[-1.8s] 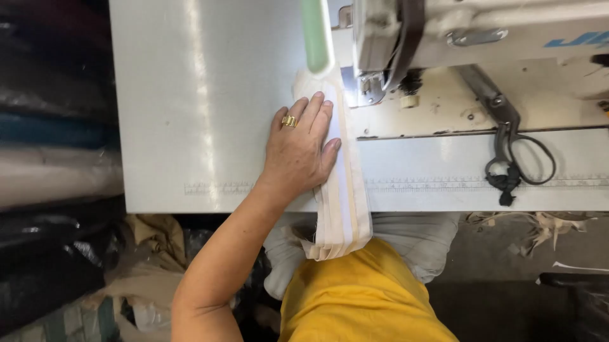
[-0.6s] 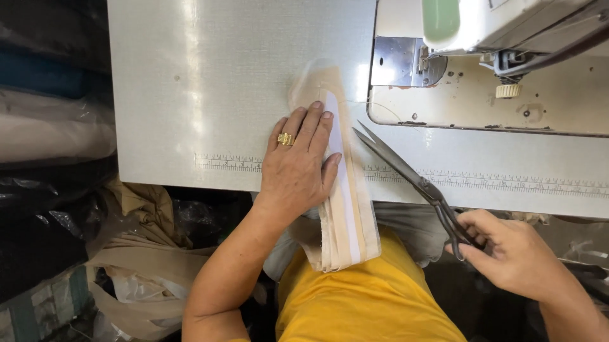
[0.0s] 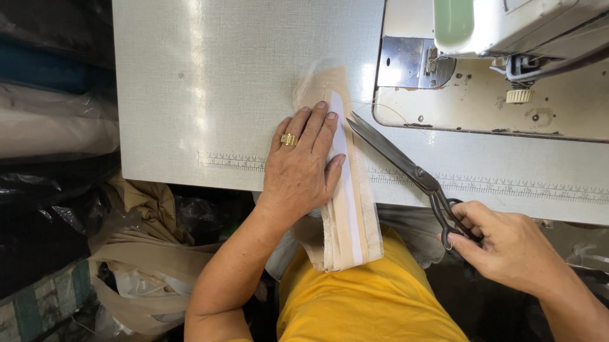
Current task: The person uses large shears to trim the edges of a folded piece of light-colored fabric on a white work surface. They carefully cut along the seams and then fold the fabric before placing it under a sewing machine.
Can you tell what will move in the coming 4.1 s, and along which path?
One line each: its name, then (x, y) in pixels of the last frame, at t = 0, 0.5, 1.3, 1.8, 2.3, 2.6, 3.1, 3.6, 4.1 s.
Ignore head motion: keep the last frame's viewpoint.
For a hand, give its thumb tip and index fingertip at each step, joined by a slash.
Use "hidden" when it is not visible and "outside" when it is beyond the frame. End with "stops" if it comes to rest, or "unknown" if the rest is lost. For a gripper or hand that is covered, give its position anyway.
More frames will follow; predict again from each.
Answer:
large metal shears: (426, 181) (425, 183) (426, 175) (432, 168) (428, 165) (425, 161) (443, 165) (416, 197) (417, 194)
beige fabric strip with white interfacing: (344, 176) (344, 175) (343, 176) (343, 174) (343, 173) (343, 173) (339, 171) (330, 173) (314, 174)
left hand: (341, 154)/(333, 116) (341, 153)/(333, 115) (342, 153)/(334, 115) (341, 153)/(333, 114) (341, 153)/(333, 114) (340, 152)/(332, 113) (336, 149)/(334, 115) (324, 113)/(334, 123) (322, 128)/(324, 132)
right hand: (455, 242)/(456, 216) (457, 244)/(461, 216) (456, 238)/(462, 211) (462, 230)/(467, 206) (457, 226)/(466, 205) (455, 222)/(464, 201) (465, 225)/(459, 211) (433, 240)/(411, 240) (425, 227)/(404, 231)

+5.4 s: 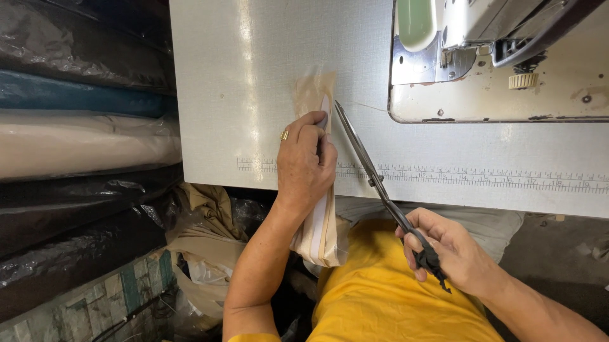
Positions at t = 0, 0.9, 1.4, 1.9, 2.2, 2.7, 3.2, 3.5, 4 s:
large metal shears: (383, 192) (481, 186) (556, 149) (556, 149) (556, 149) (556, 149) (556, 149) outside outside
beige fabric strip with white interfacing: (319, 173) (313, 173) (321, 167) (318, 178) (322, 186) (320, 176) (273, 95) (300, 95) (299, 97)
left hand: (323, 138)/(322, 142) (320, 143)/(319, 143) (332, 151)/(334, 128) (335, 176)/(340, 157) (344, 190)/(350, 174) (294, 210)/(299, 172) (243, 114)/(244, 76) (359, 162)/(363, 124) (435, 229)/(446, 217)
right hand: (411, 235)/(401, 240) (513, 242)/(498, 233) (545, 172)/(547, 159) (416, 144)/(435, 102) (395, 145)/(389, 131) (384, 138)/(388, 116) (445, 170)/(456, 141) outside (590, 166)/(606, 158)

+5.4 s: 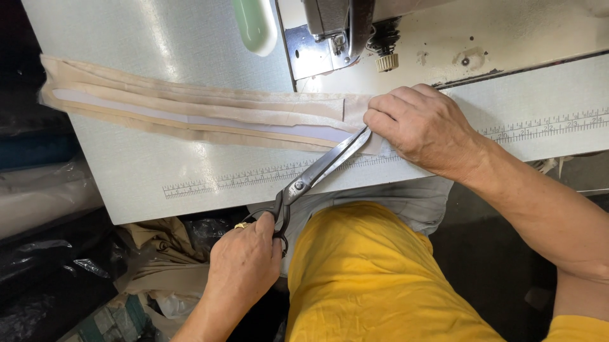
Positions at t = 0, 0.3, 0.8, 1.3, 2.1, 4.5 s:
large metal shears: (296, 188) (296, 187) (296, 194) (297, 192) (267, 201) (169, 227)
beige fabric strip with white interfacing: (209, 114) (210, 114) (209, 116) (209, 116) (213, 129) (321, 123)
left hand: (272, 239)/(265, 241) (270, 239)/(264, 242) (268, 243)/(263, 244) (269, 243)/(262, 245) (255, 252)/(248, 250) (201, 269)/(194, 270)
right hand: (386, 102)/(373, 114) (384, 104)/(371, 114) (386, 122)/(375, 126) (370, 127)/(366, 123) (371, 172)/(355, 169) (364, 128)/(360, 112)

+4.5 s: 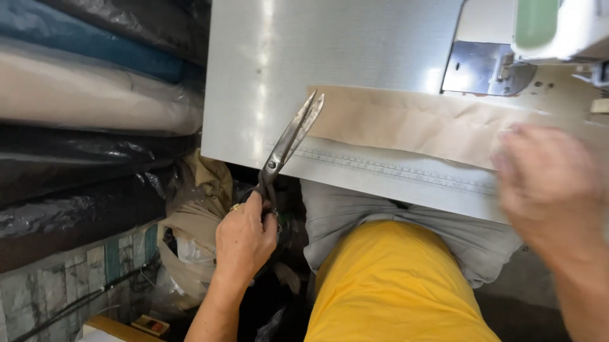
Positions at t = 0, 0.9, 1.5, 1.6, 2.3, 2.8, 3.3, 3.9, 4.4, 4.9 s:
large metal shears: (272, 166) (258, 75) (266, 80) (266, 80) (266, 80) (253, 87) (244, 120) (285, 248) (301, 240) (302, 237)
beige fabric strip with white interfacing: (466, 131) (487, 130) (501, 161) (484, 180) (397, 100) (379, 74) (397, 44) (381, 70) (366, 94) (363, 99)
left hand: (267, 216)/(262, 215) (246, 131)/(237, 119) (365, 167)/(359, 110) (349, 189)/(348, 132) (252, 68)/(236, 27) (255, 145)/(239, 132) (248, 162)/(250, 162) (293, 288)/(285, 282) (304, 283)/(297, 280) (305, 279)/(301, 276)
right hand: (500, 154)/(505, 137) (511, 144)/(540, 101) (482, 206)/(526, 159) (487, 231)/(514, 185) (413, 118)/(435, 136) (361, 137)/(366, 99) (355, 114)/(347, 93) (328, 138)/(316, 116) (304, 157)/(300, 158) (330, 226)/(342, 218)

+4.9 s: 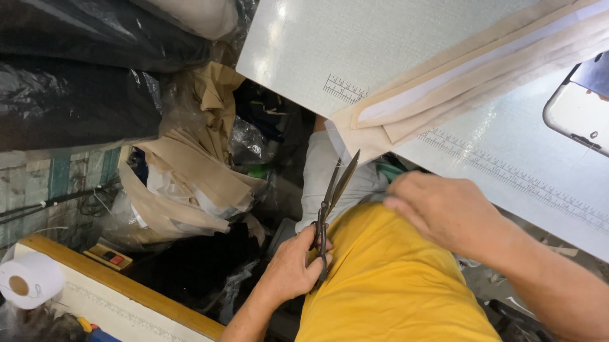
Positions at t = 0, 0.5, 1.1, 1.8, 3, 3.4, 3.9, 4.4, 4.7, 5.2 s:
large metal shears: (324, 208) (324, 205) (323, 202) (354, 117) (309, 205) (316, 202) stops
beige fabric strip with white interfacing: (481, 68) (484, 65) (485, 62) (493, 67) (448, 77) (448, 75) (443, 78) (445, 77) stops
left hand: (327, 254)/(321, 250) (324, 253)/(322, 248) (325, 249)/(318, 245) (330, 149)/(329, 145) (316, 250)/(318, 238) (323, 246)/(325, 237) (321, 245)/(329, 226) (321, 242)/(328, 227) stops
right hand: (389, 206)/(393, 198) (378, 111)/(370, 122) (379, 183)/(373, 149) (360, 142)/(348, 136) (347, 141)/(335, 127) (346, 143)/(331, 139) (342, 144)/(329, 143) (341, 143)/(324, 142) (341, 138)/(332, 124) (341, 141)/(337, 129)

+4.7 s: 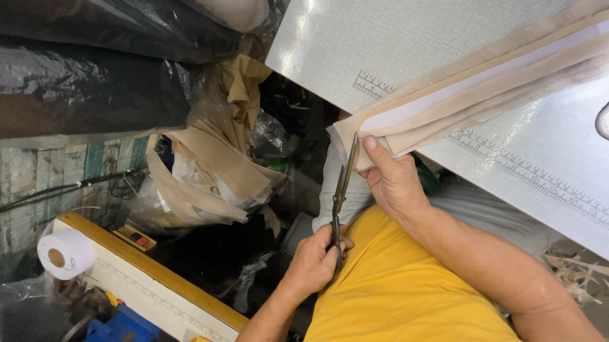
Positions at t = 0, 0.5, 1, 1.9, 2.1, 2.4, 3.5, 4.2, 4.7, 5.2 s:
large metal shears: (338, 201) (338, 202) (339, 204) (344, 208) (345, 212) (344, 213) (347, 216) (352, 219) (353, 223) (350, 225)
beige fabric strip with white interfacing: (485, 81) (487, 83) (493, 84) (510, 88) (512, 89) (512, 91) (515, 102) (518, 107) (518, 110) (512, 111)
left hand: (340, 244)/(347, 229) (340, 246)/(347, 232) (339, 248)/(346, 233) (341, 254)/(349, 242) (338, 257)/(348, 248) (338, 257)/(346, 244) (330, 262)/(341, 259) (332, 263)/(341, 262) (338, 266)/(347, 262) (328, 268)/(345, 258)
right hand: (367, 139)/(358, 125) (367, 142)/(363, 130) (373, 144)/(374, 119) (390, 153)/(391, 127) (392, 157)/(386, 140) (400, 159)/(393, 145) (414, 170)/(399, 162) (425, 177)/(407, 160) (425, 179)/(408, 162) (423, 183)/(410, 170)

